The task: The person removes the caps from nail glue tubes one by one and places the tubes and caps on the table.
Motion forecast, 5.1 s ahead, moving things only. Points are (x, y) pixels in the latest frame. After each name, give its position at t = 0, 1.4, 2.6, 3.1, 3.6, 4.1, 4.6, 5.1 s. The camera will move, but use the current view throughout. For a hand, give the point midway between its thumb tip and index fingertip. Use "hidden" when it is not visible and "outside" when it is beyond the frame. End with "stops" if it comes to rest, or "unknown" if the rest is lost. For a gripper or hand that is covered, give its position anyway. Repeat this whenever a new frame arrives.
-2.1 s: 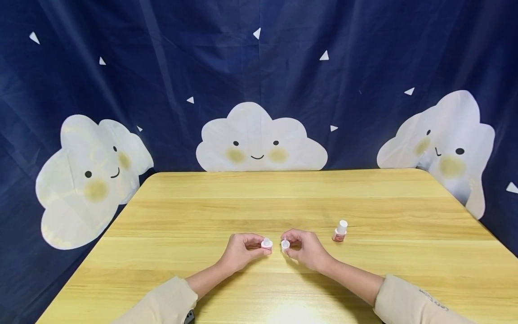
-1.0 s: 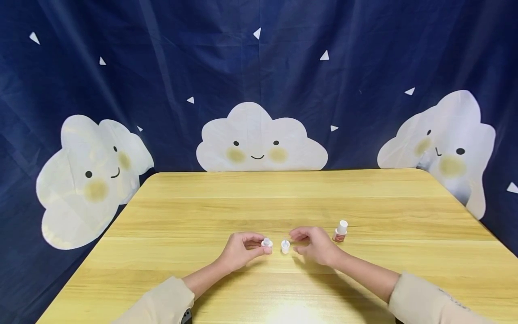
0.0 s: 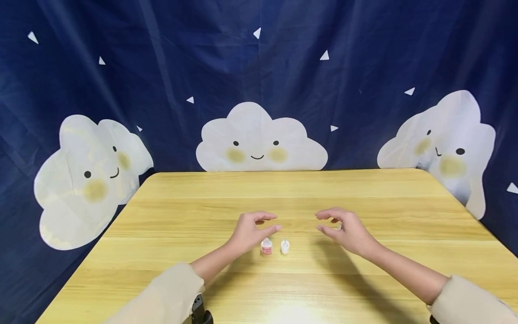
left hand: (278, 225) (323, 225) (340, 236) stops
right hand: (316, 224) (340, 225) stops

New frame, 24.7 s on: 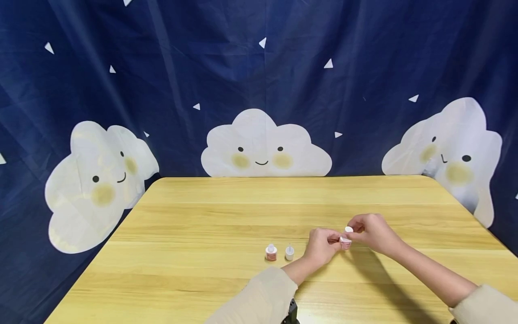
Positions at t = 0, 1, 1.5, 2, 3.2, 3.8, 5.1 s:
white glue cap with brush: (349, 230) (348, 230) (348, 230) (349, 230) (351, 228) (352, 228) (361, 231)
right hand: (346, 235) (344, 234) (344, 234) (345, 237) (349, 232) (351, 232) (364, 236)

